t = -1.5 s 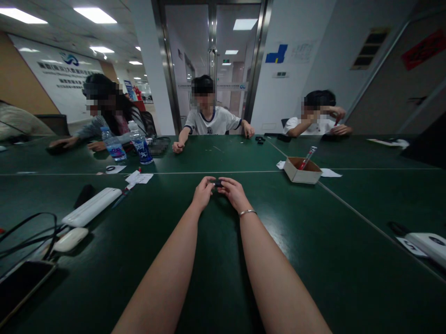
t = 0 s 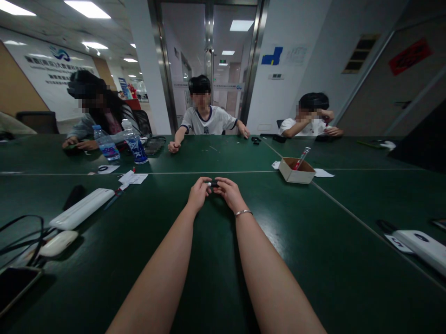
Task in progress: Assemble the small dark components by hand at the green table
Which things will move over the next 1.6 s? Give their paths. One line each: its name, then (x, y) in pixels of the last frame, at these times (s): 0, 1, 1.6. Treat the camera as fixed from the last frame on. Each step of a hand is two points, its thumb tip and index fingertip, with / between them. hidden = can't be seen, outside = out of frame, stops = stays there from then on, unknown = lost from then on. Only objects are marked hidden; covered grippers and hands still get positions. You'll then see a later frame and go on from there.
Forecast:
right hand: (217, 183)/(215, 179) (214, 184)/(214, 180) (208, 192)/(208, 185)

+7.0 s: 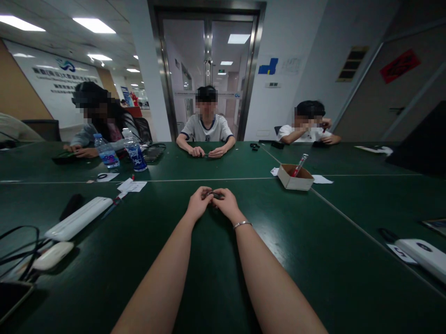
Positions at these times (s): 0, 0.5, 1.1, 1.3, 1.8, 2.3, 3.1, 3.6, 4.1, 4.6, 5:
left hand: (214, 196)/(212, 192) (212, 194)/(208, 192) (208, 191)/(207, 190) (208, 191)/(206, 192) (209, 190)/(205, 195) (205, 187)/(204, 199) (206, 187)/(206, 199) (211, 191)/(207, 190) (209, 192)/(205, 187) (208, 192)/(208, 189) (207, 190)/(210, 191)

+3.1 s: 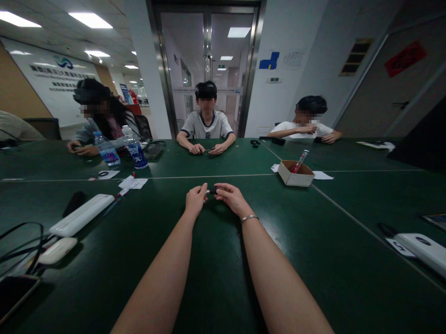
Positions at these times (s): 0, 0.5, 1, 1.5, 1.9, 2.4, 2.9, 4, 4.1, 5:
left hand: (207, 184)/(206, 196) (212, 187)/(208, 187) (210, 188)/(206, 184) (209, 188)/(208, 185) (208, 187)/(211, 187) (208, 187)/(210, 187) (208, 188)/(209, 186) (206, 187)/(209, 185) (206, 186)/(210, 187) (211, 187)/(210, 189)

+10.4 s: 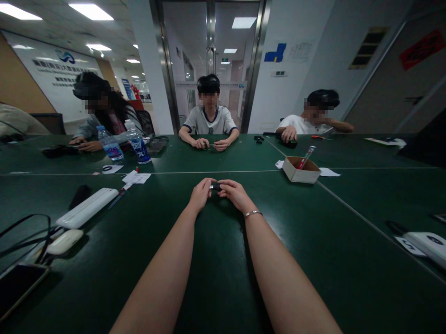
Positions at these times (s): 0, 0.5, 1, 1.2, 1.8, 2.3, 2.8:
right hand: (218, 186)/(218, 183) (219, 186)/(219, 182) (219, 186)/(219, 183) (219, 186)/(219, 183) (219, 185)/(219, 182) (219, 185)/(219, 182) (214, 195)/(216, 189)

